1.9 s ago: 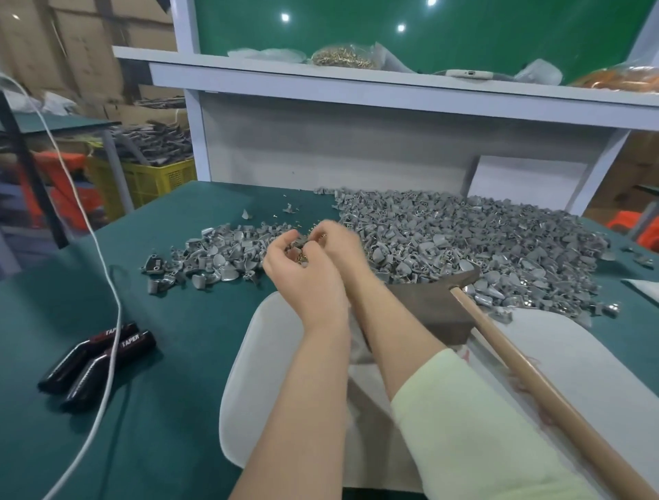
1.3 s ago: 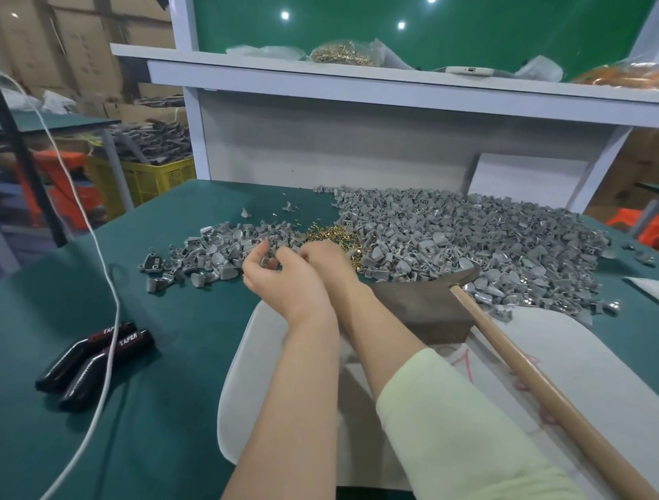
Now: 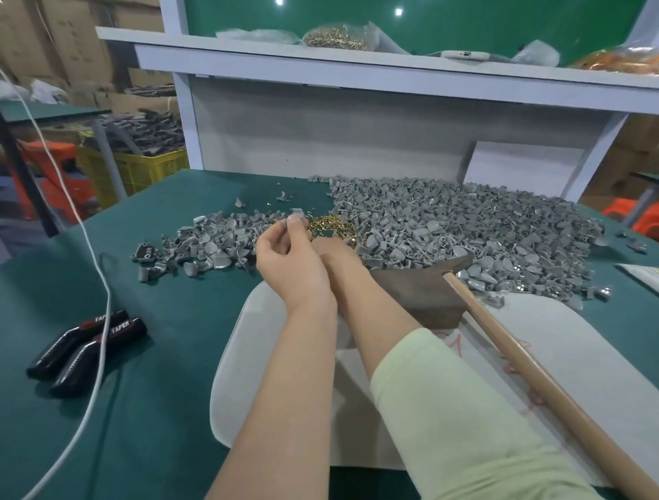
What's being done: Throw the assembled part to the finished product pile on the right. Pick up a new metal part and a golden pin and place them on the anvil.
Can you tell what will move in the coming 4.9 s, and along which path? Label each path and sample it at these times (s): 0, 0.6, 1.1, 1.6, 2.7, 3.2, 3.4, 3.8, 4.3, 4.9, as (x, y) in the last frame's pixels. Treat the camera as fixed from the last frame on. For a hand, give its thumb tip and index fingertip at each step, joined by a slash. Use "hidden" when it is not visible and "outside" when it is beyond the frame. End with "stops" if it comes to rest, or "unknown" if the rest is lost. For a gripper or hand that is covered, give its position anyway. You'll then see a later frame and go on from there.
wooden-handled hammer: (520, 361) (520, 361) (520, 361) (520, 361) (520, 361) (520, 361) (520, 361) (517, 356) (514, 351) (536, 306)
small gray metal part: (298, 215) (402, 250) (411, 262) (407, 257) (403, 279) (400, 278) (401, 277) (400, 278) (402, 280) (386, 275)
left hand: (291, 219)/(289, 220) (398, 250)/(397, 253) (411, 262)/(407, 256) (402, 248)/(403, 248) (401, 274)/(400, 277) (400, 273)/(401, 275) (395, 273)/(402, 274) (395, 274)/(401, 276) (393, 275)/(396, 279) (373, 269)/(376, 280)
right hand: (303, 259)/(304, 267) (415, 249)/(403, 245) (417, 253)/(418, 240) (410, 248)/(411, 243) (407, 273)/(406, 278) (411, 267)/(406, 267) (412, 263)/(407, 262) (408, 266)/(402, 265) (453, 284)/(469, 307) (437, 254)/(418, 216)

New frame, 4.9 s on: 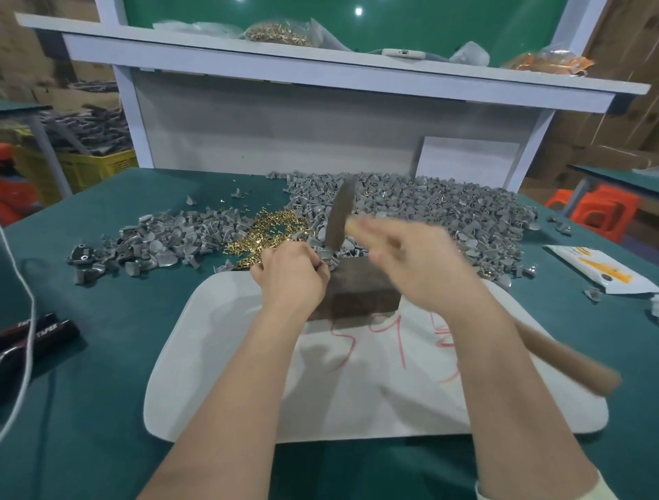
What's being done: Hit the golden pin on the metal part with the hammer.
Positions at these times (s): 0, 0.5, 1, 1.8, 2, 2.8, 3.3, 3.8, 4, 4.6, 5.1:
wooden-handled hammer: (432, 278) (429, 281) (399, 262) (382, 272) (383, 272) (387, 273) (425, 301) hidden hidden hidden hidden
small gray metal part: (329, 265) (329, 265) (343, 270) stops
tiny golden pin: hidden hidden hidden hidden hidden hidden hidden (353, 278) (356, 278) (345, 264) (346, 266)
left hand: (317, 259)/(320, 270) (317, 261)/(319, 268) (331, 265)/(334, 269) (341, 263)/(340, 267) (341, 265)/(342, 269) (339, 267)/(341, 270) (333, 265)/(336, 270) (334, 264)/(337, 266) (336, 263)/(338, 267) stops
right hand: (369, 241)/(351, 206) (364, 255)/(345, 225) (372, 246)/(348, 239) (356, 257)/(349, 254) (353, 260)/(346, 260) (356, 256)/(348, 257) (397, 264)/(401, 261) (352, 276)/(350, 276) (361, 275)/(359, 276) (348, 264)/(345, 262) (348, 264)/(344, 267)

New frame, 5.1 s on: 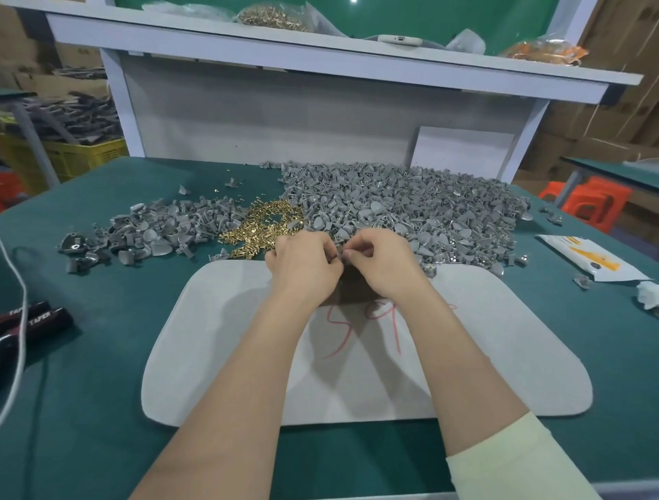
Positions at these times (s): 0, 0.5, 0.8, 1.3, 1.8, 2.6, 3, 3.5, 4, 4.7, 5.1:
wooden-handled hammer: hidden hidden hidden (431, 274) (434, 271) (429, 260) (428, 277) (396, 252) (384, 252) (377, 253) (382, 259)
small gray metal part: (343, 258) (341, 257) (347, 254) (340, 254) (329, 254) (330, 253) (328, 256) (348, 259) stops
left hand: (337, 252)/(339, 253) (335, 251)/(336, 254) (337, 250)/(337, 254) (329, 252)/(331, 257) (320, 250)/(322, 249) (322, 249)/(322, 251) (322, 251)/(324, 254) (341, 254)/(344, 258) stops
right hand: (345, 252)/(341, 254) (343, 251)/(342, 254) (373, 236)/(356, 232) (402, 242)/(414, 268) (380, 238)/(363, 209) (393, 227)/(378, 193) (376, 249)/(357, 221) (356, 248)/(352, 249) (349, 248)/(346, 246) (354, 248)/(339, 221) (347, 251)/(344, 257)

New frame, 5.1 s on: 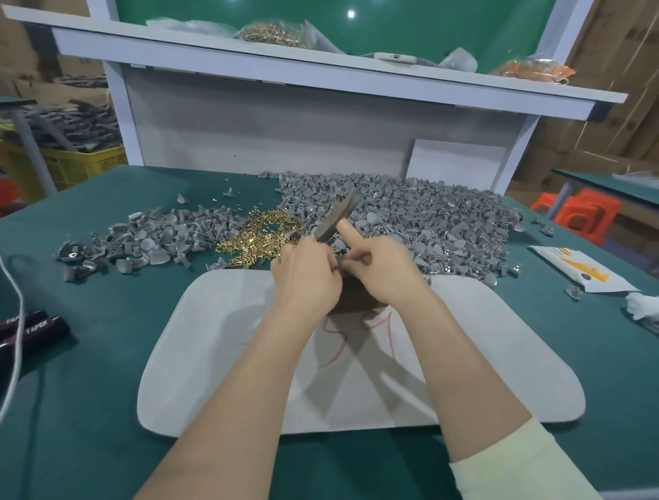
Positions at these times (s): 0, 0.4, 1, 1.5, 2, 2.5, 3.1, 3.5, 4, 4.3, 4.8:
wooden-handled hammer: (378, 268) (408, 264) (401, 270) (391, 281) (381, 272) (417, 267) (428, 265) (428, 276) (395, 264) (381, 268) (379, 269)
left hand: (333, 262)/(338, 269) (321, 258)/(324, 262) (330, 265)/(329, 265) (343, 269)/(343, 270) (342, 267)/(340, 270) (321, 261)/(319, 260) (319, 258)/(321, 263) (319, 258)/(318, 263) (336, 266)/(338, 266) (340, 267)/(338, 275) (338, 266)/(341, 269)
right hand: (344, 260)/(341, 266) (384, 244)/(381, 208) (369, 249)/(340, 219) (346, 258)/(344, 261) (349, 258)/(340, 254) (381, 244)/(368, 207) (381, 240)/(366, 204) (378, 247)/(361, 210) (357, 258)/(353, 253) (347, 258)/(343, 249) (349, 261)/(341, 254)

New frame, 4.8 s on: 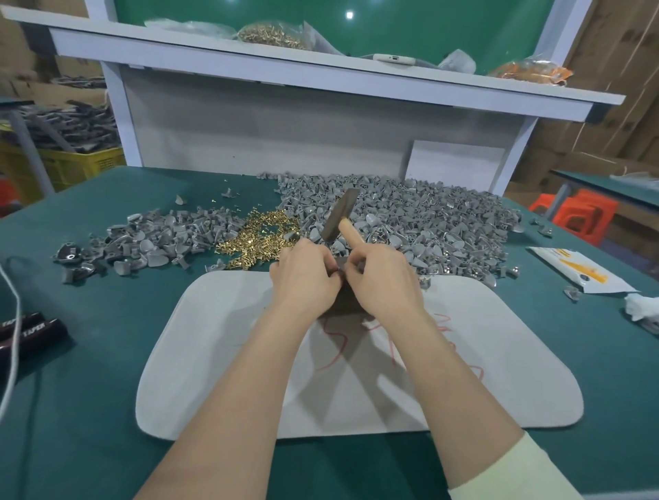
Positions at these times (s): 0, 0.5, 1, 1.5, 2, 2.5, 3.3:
wooden-handled hammer: (378, 270) (418, 272) (428, 269) (424, 293) (413, 266) (375, 268) (421, 281)
small gray metal part: (341, 268) (324, 263) (325, 263) (320, 266) (344, 268) stops
left hand: (337, 267)/(340, 270) (316, 259)/(313, 261) (316, 261)/(318, 268) (316, 263)/(315, 266) (335, 265)/(336, 268) stops
right hand: (348, 262)/(340, 255) (372, 243)/(358, 208) (377, 240)/(361, 203) (368, 264)/(351, 231) (375, 251)/(366, 250) (347, 255)/(339, 239) (402, 259)/(409, 245)

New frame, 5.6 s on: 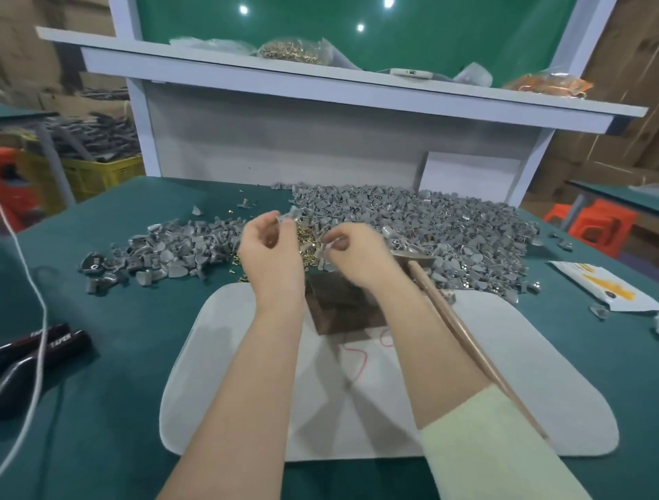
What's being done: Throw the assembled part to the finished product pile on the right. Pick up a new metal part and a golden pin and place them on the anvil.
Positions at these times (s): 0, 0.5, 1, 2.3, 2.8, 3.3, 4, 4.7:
small gray metal part: (289, 215) (250, 217) (264, 225) (362, 276) (357, 281) stops
left hand: (286, 219)/(281, 212) (243, 223)/(237, 217) (259, 231)/(252, 215) (359, 281)/(358, 269) (354, 276)/(355, 276) (352, 274)/(355, 276) stops

